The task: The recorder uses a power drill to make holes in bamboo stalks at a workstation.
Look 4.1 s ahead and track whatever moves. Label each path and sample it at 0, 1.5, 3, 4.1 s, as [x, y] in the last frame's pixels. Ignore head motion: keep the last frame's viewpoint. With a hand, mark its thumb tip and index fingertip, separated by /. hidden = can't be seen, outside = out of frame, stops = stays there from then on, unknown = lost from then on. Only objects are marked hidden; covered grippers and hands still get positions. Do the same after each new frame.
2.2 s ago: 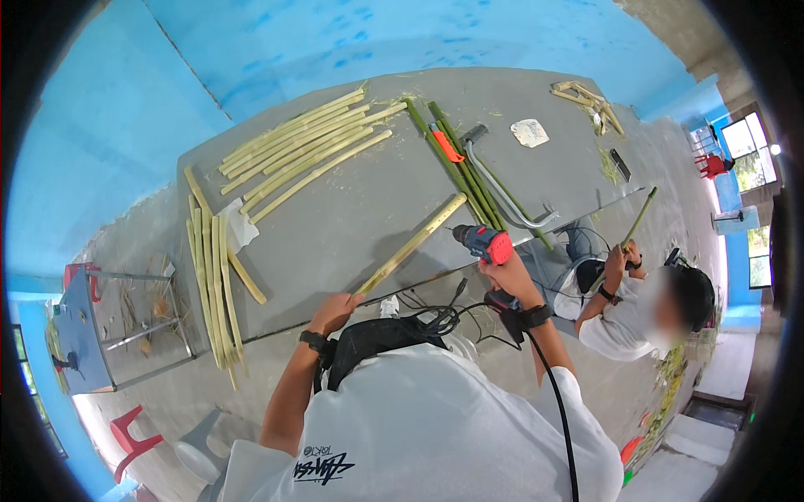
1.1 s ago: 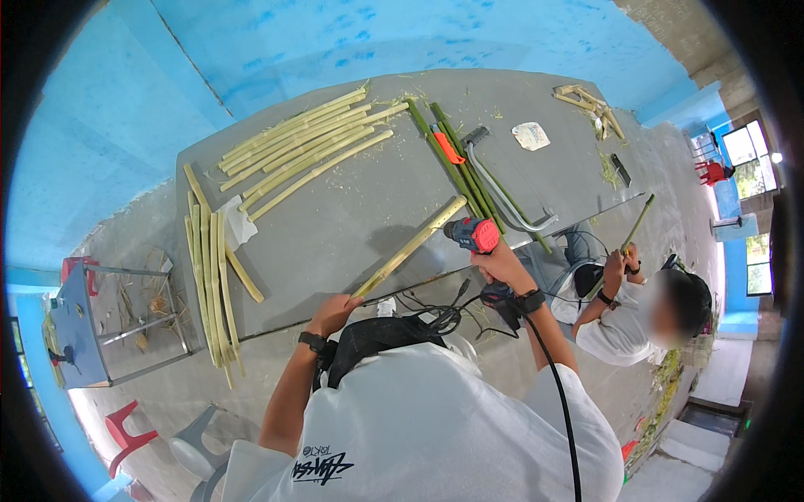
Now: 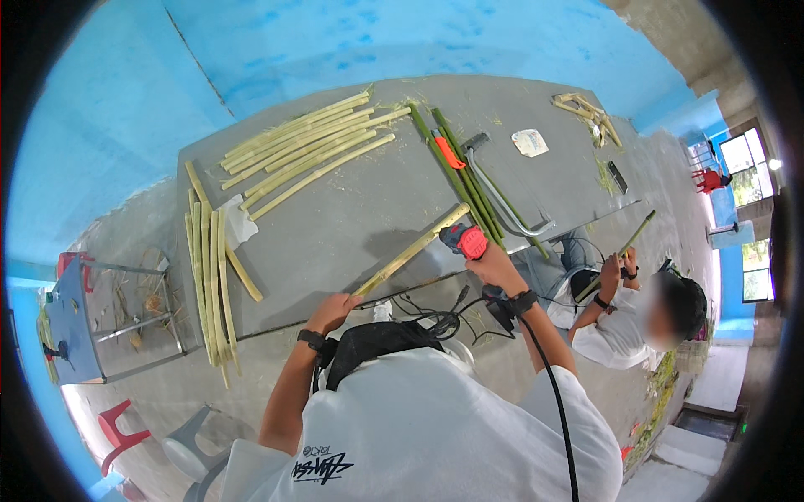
red and blue cordless drill: [465, 241] [449, 249] [447, 245] [446, 242]
right hand: [468, 260]/[472, 253] [450, 272]/[451, 263] [451, 268]/[455, 265] [453, 265]/[457, 263]

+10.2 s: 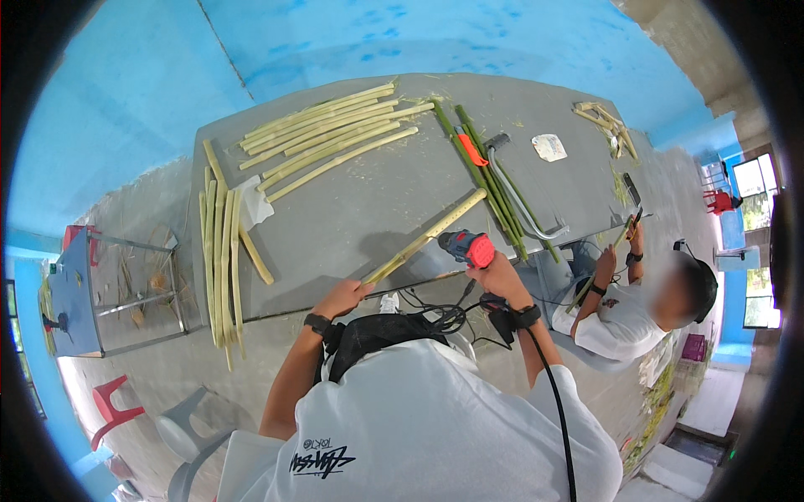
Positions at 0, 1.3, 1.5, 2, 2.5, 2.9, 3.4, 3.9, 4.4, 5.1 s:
red and blue cordless drill: [469, 248] [476, 272] [472, 280] [467, 272] [457, 265] [453, 262] [456, 252] [452, 250] stops
left hand: [372, 284]/[357, 299] [354, 274]/[344, 279] [352, 273]/[343, 278] [355, 275]/[344, 286] [357, 276]/[345, 283] stops
right hand: [471, 273]/[475, 264] [467, 291]/[473, 278] [462, 297]/[471, 286] [456, 293]/[461, 282] [451, 286]/[453, 274] [448, 281]/[453, 269] [450, 278]/[454, 269] [447, 276]/[450, 266] [448, 277]/[451, 266] [444, 271]/[448, 262]

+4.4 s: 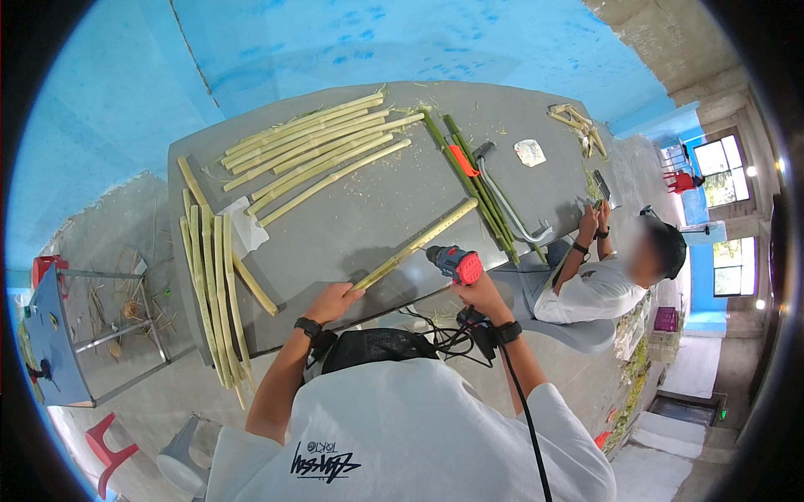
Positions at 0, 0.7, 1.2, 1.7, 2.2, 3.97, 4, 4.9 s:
red and blue cordless drill: [456, 264] [452, 262] [476, 266] [459, 265] [454, 265] [445, 263] [443, 262] [454, 264]
right hand: [453, 289]/[454, 277] [450, 283]/[452, 274] [469, 292]/[473, 284] [458, 288]/[459, 277] [453, 287]/[455, 278] [448, 285]/[449, 277] [447, 284]/[448, 277] [453, 289]/[454, 281]

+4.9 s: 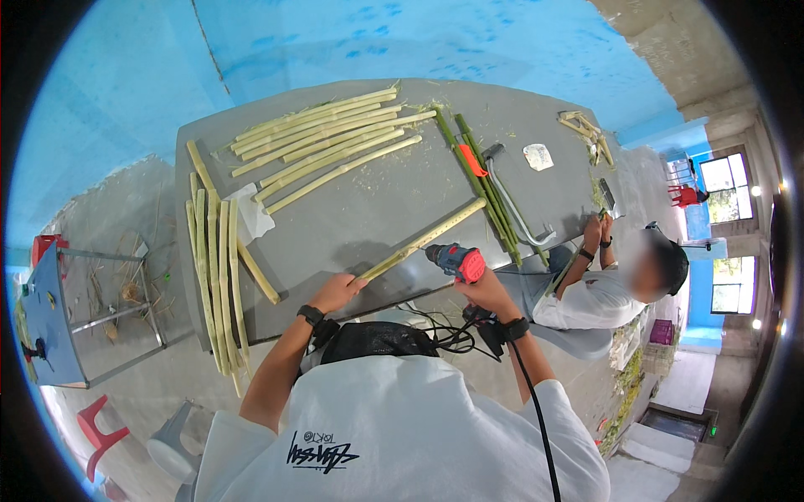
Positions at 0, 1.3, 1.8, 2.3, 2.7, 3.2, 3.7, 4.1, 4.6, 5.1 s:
red and blue cordless drill: [459, 262] [449, 262] [445, 263] [506, 273] [507, 280] [492, 286] [493, 281] [480, 274] [464, 269] [458, 264]
peeled pale bamboo stalk: [422, 241] [421, 239] [423, 243] [394, 236] [327, 211] [376, 218] [376, 238] [384, 240] [405, 249] [407, 248]
left hand: [366, 280]/[352, 294] [366, 280]/[352, 292] [367, 280]/[353, 290] [332, 262]/[326, 257] [341, 218]/[340, 204] [338, 211]/[330, 187] [310, 267]/[299, 255] [337, 277]/[326, 263] [354, 281]/[339, 278] [356, 281]/[341, 279]
right hand: [456, 286]/[458, 279] [450, 286]/[452, 278] [449, 283]/[455, 278] [493, 296]/[497, 292] [490, 302]/[496, 301] [479, 306]/[485, 303] [480, 302]/[483, 300] [469, 299]/[474, 291] [460, 293]/[463, 279] [456, 287]/[458, 274]

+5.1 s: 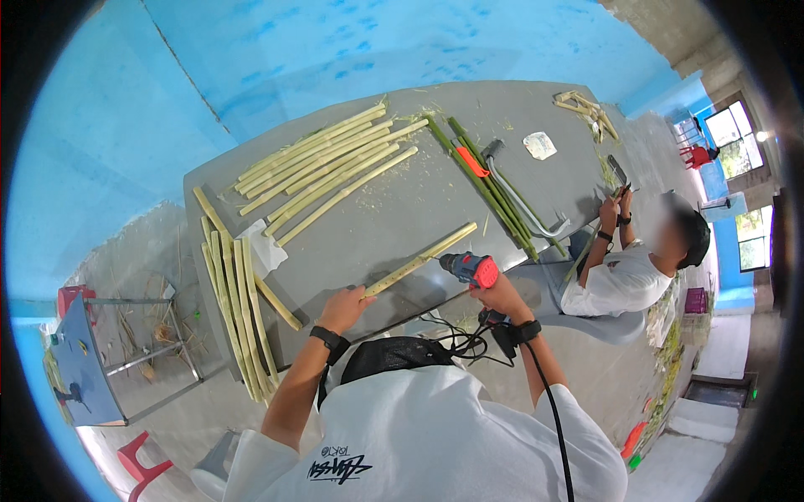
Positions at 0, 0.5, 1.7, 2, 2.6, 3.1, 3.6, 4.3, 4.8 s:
red and blue cordless drill: [471, 269] [467, 266] [465, 263] [465, 263] [471, 264] [474, 262] [471, 256] [468, 253] [469, 249]
right hand: [472, 292]/[473, 279] [468, 292]/[470, 279] [468, 289]/[467, 281] [468, 288]/[467, 281] [475, 287]/[477, 278] [476, 286]/[477, 278] [473, 280]/[473, 272] stops

